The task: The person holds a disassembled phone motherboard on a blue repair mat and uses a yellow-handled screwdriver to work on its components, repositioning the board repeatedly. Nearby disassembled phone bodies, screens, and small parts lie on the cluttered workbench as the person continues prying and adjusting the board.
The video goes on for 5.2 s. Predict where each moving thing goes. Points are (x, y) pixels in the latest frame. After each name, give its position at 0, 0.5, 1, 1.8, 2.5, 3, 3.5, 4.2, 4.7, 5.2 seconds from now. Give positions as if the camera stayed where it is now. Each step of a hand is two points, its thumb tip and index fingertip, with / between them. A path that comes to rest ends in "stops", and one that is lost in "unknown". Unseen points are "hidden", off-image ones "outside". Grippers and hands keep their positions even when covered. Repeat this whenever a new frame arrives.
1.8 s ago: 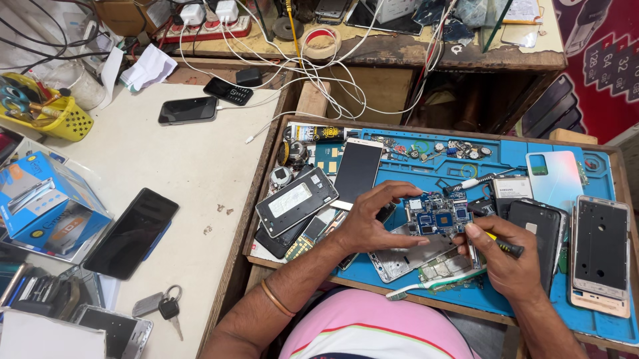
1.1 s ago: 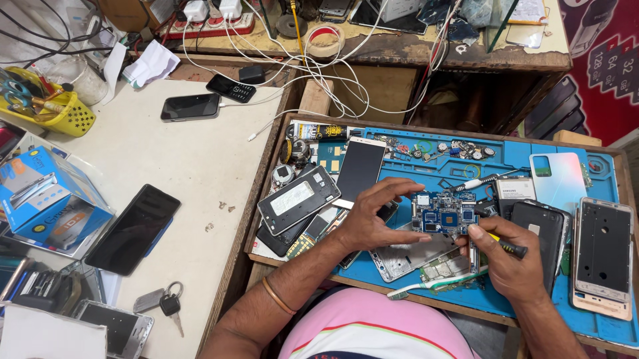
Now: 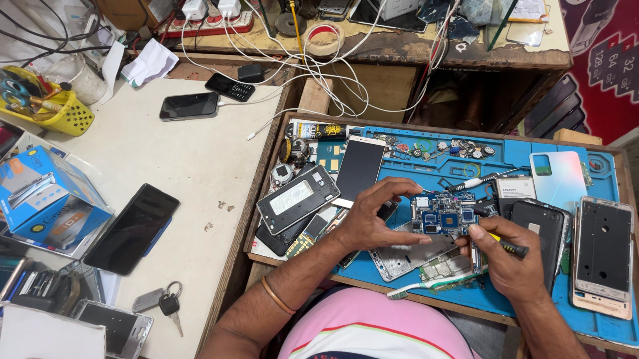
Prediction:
blue phone motherboard: (446, 214) (438, 207) (440, 199) (422, 195) (408, 188) (400, 168) (376, 152) (424, 165) stops
yellow and black screwdriver: (494, 237) (486, 228) (488, 220) (469, 215) (454, 209) (454, 191) (394, 189) (447, 198) stops
left hand: (423, 246)/(419, 193) (416, 236)/(413, 185) (416, 232)/(411, 177) (401, 226)/(402, 173) (386, 215)/(385, 163) (382, 199)/(377, 152) (359, 184)/(353, 135) (409, 193)/(407, 146) stops
right hand: (476, 231)/(465, 231) (470, 222)/(459, 224) (470, 214)/(460, 216) (453, 209)/(443, 213) (438, 202)/(430, 205) (440, 185)/(435, 182) (385, 190)/(384, 171) (438, 199)/(434, 182) (439, 203)/(433, 186) (443, 202)/(436, 188)

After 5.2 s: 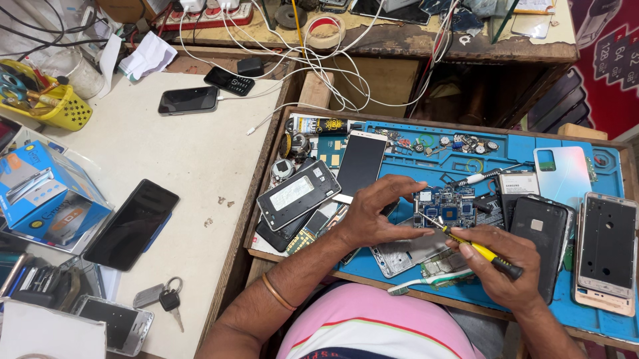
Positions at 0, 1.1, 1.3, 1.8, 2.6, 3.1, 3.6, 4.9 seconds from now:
yellow and black screwdriver: (473, 245) (473, 246) (474, 250) (479, 243) (483, 247) (518, 242) (501, 234) (499, 238)
right hand: (466, 246)/(457, 230) (464, 248)/(454, 231) (465, 249)/(454, 233) (468, 244)/(461, 226) (474, 246)/(464, 228) (511, 236)/(505, 225) (487, 226)/(472, 217) (481, 231)/(465, 236)

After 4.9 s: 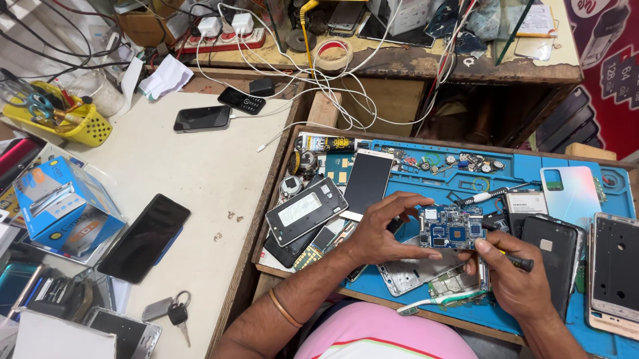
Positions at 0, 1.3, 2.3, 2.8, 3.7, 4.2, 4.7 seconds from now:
blue phone motherboard: (454, 228) (455, 239) (458, 233) (457, 235) stops
left hand: (433, 261)/(433, 204) (432, 266)/(438, 214) (434, 261)/(434, 208) (434, 265)/(433, 209) (434, 273)/(437, 218) (434, 271)/(437, 214) (432, 267)/(432, 215)

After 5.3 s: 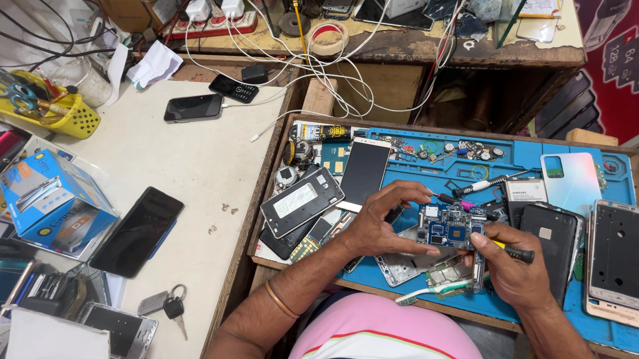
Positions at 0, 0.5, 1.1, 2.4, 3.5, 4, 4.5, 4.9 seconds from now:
blue phone motherboard: (453, 226) (454, 226) (453, 226) (456, 229) (450, 214) (450, 215) (451, 214) (448, 208)
yellow and black screwdriver: (500, 244) (501, 245) (501, 244) (504, 245) (485, 257) (476, 260) (476, 255) (511, 259)
left hand: (429, 256)/(427, 203) (429, 258)/(428, 200) (430, 258)/(428, 200) (431, 259)/(429, 204) (431, 246)/(422, 193) (429, 246)/(424, 193) (429, 245)/(426, 192) (428, 240)/(421, 187)
right hand: (480, 239)/(467, 242) (479, 238)/(468, 240) (480, 237)/(468, 241) (482, 237)/(469, 238) (473, 255)/(473, 235) (463, 257)/(459, 239) (465, 255)/(460, 236) (496, 247)/(490, 237)

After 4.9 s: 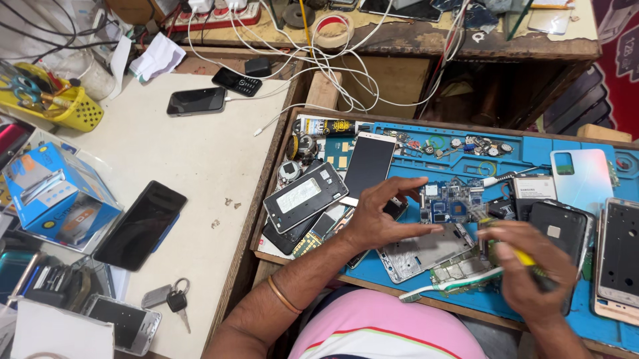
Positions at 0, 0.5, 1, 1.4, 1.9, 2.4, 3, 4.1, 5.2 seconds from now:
blue phone motherboard: (453, 202) (463, 208) (459, 210) (459, 213) (459, 212) (460, 212) (463, 215) (453, 213) (454, 215)
yellow and black screwdriver: (517, 253) (513, 237) (512, 234) (513, 235) (512, 235) (513, 236) (516, 237) (501, 241) (504, 238)
left hand: (433, 234)/(427, 181) (429, 233)/(431, 182) (418, 205)/(426, 191) (417, 208)/(425, 196) (418, 209)/(424, 197) (417, 207)/(424, 194) (421, 208)/(425, 201) (414, 203)/(421, 195) (415, 203)/(419, 200)
right hand: (502, 242)/(496, 232) (491, 228)/(484, 225) (492, 226)/(484, 219) (493, 228)/(486, 220) (494, 228)/(485, 221) (494, 228)/(485, 222) (497, 230)/(488, 224) (481, 236)/(481, 227) (485, 234)/(478, 228)

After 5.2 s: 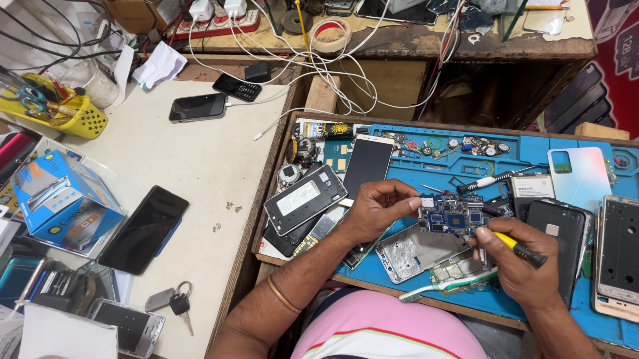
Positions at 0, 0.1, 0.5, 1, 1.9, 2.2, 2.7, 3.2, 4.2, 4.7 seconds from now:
yellow and black screwdriver: (504, 238) (508, 237) (515, 237) (518, 235) (518, 236) (517, 237) (514, 239) (514, 238) (512, 233) (488, 252)
left hand: (414, 204)/(419, 201) (416, 206)/(420, 204) (421, 212)/(422, 210) (421, 210)/(425, 208) (419, 210)/(424, 208) (420, 212)/(422, 210) (420, 209)/(423, 212) (419, 208)/(422, 212) (436, 247)/(431, 191) (435, 246)/(429, 192)
right hand: (485, 235)/(478, 228) (488, 233)/(480, 228) (494, 232)/(486, 230) (495, 229)/(488, 229) (496, 229)/(487, 231) (494, 230)/(485, 232) (492, 234)/(484, 234) (492, 232)/(483, 232) (496, 224)/(488, 217) (476, 249)/(475, 229)

